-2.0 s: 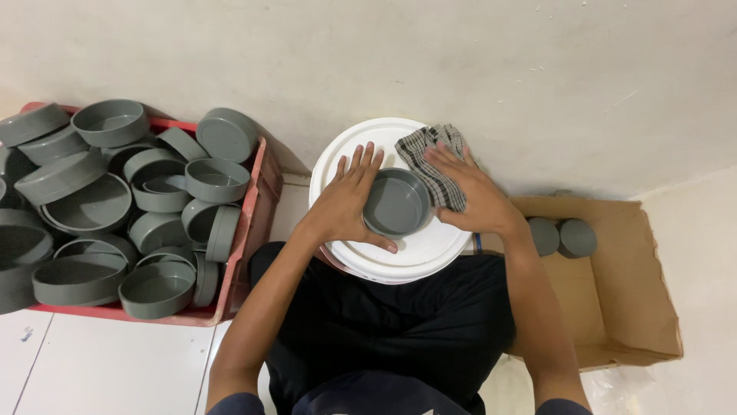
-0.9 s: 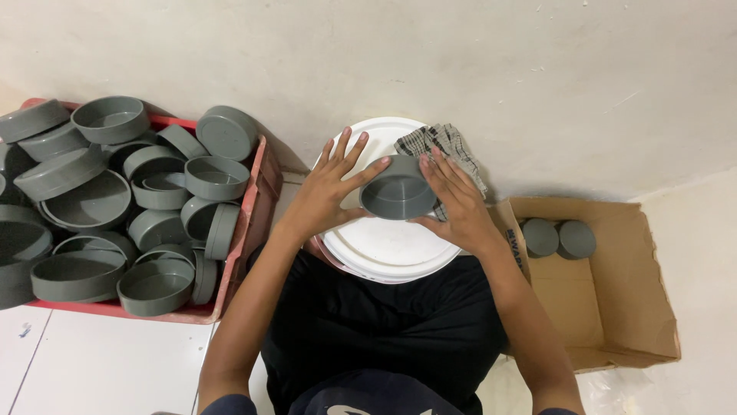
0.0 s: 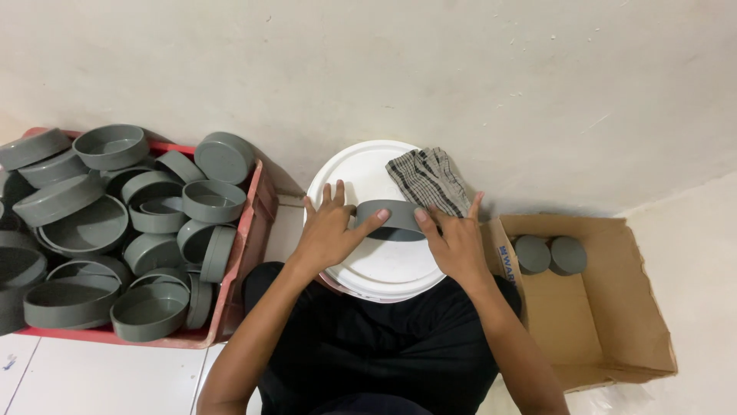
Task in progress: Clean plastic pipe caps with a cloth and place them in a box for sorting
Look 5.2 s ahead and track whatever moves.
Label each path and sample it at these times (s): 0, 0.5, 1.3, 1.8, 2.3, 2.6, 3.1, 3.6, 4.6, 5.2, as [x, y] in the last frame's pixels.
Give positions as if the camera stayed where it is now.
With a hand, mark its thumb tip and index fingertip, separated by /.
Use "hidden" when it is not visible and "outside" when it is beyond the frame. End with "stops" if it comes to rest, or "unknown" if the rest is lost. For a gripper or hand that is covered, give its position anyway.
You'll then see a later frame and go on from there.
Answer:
gray checkered cloth: [431, 184] [425, 186] [412, 208] [415, 205] [422, 216] [405, 212] [417, 210] [425, 222] [410, 209] [420, 210]
left hand: [391, 214]/[358, 217] [371, 268]/[363, 200] [398, 269]/[379, 168] [394, 268]/[386, 183] [393, 265]/[380, 185] stops
right hand: [413, 208]/[423, 213] [414, 204]/[417, 188] [388, 224]/[377, 194] [400, 222]/[395, 194] [411, 237]/[398, 221] [373, 236]/[365, 210] [399, 226]/[394, 195] [417, 242]/[404, 226] [373, 233]/[370, 198] [406, 226]/[402, 200]

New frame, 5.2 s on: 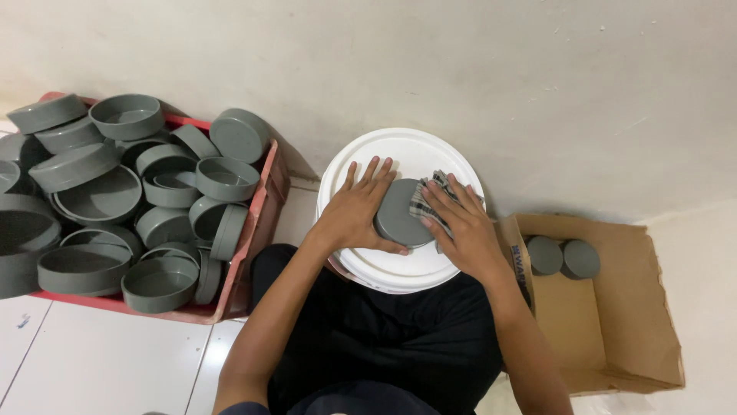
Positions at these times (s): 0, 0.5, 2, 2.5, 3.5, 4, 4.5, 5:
gray checkered cloth: [440, 204] [436, 220] [447, 219] [433, 217] [444, 196] [449, 218] [433, 208] [449, 194]
right hand: [424, 220]/[422, 192] [414, 251]/[401, 233] [422, 252]/[416, 224] [398, 250]/[387, 225] [420, 215]/[420, 183] [437, 235]/[425, 218] [394, 230]/[382, 210] [420, 210]/[416, 184]

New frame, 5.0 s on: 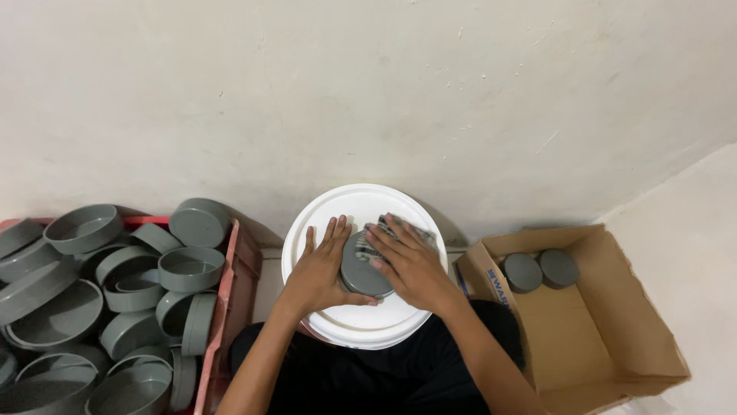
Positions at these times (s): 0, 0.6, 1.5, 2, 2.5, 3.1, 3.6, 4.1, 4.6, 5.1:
gray plastic pipe cap: [371, 264] [373, 265] [368, 266] [368, 265] [369, 266] [366, 265] [368, 265] [355, 267] [355, 265] [357, 258]
gray checkered cloth: [396, 241] [414, 259] [377, 251] [383, 270] [362, 275] [358, 264] [377, 262] [367, 271] stops
left hand: [378, 307]/[353, 228] [378, 310]/[351, 229] [377, 309]/[351, 224] [376, 307]/[349, 225] [361, 299]/[346, 225] [375, 307]/[348, 229] [377, 307]/[349, 229] [361, 315]/[322, 225] [349, 310]/[336, 231] [336, 284]/[347, 234]
right hand: [372, 262]/[364, 238] [392, 272]/[382, 251] [361, 265]/[355, 237] [391, 287]/[383, 280] [362, 303]/[348, 288] [351, 282]/[339, 258] [393, 258]/[379, 236] [376, 242]/[375, 214] [371, 308]/[367, 228] [370, 293]/[371, 229]

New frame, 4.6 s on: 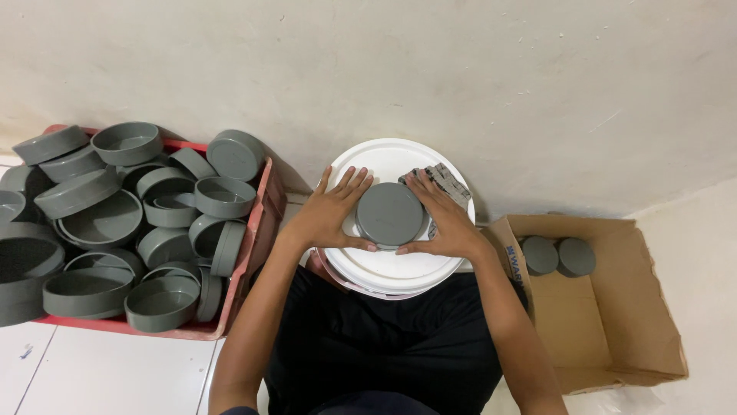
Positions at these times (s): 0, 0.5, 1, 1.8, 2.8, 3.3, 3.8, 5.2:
gray checkered cloth: [440, 194] [440, 194] [440, 194] [440, 194] [410, 187] [407, 213] [411, 207] [408, 217]
left hand: [377, 255]/[374, 178] [366, 230]/[388, 181] [390, 225]/[386, 214] [388, 231]/[349, 216] [388, 274]/[373, 183] [399, 267]/[392, 181] [390, 261]/[386, 181] [384, 259]/[390, 179]
right hand: [399, 256]/[407, 180] [402, 242]/[415, 179] [420, 221]/[417, 209] [416, 218]/[423, 227] [416, 218]/[406, 191] [400, 253]/[403, 237] [397, 255]/[393, 212] [372, 264]/[383, 216]

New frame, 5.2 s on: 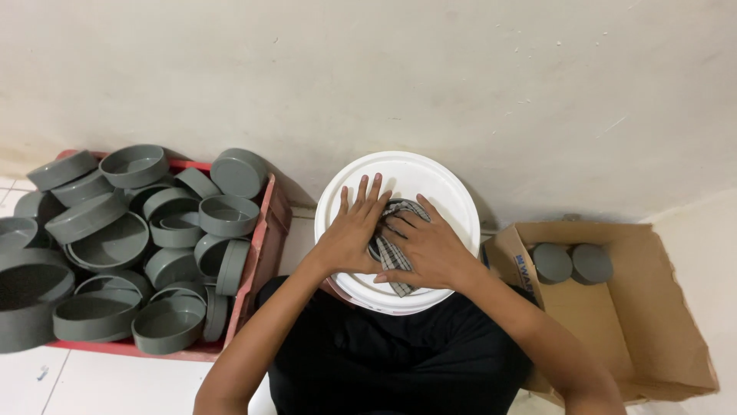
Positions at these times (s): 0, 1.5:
gray checkered cloth: [398, 244] [478, 182]
left hand: [386, 275]/[391, 194] [403, 279]/[387, 196]
right hand: [374, 282]/[384, 232] [476, 202]/[464, 172]

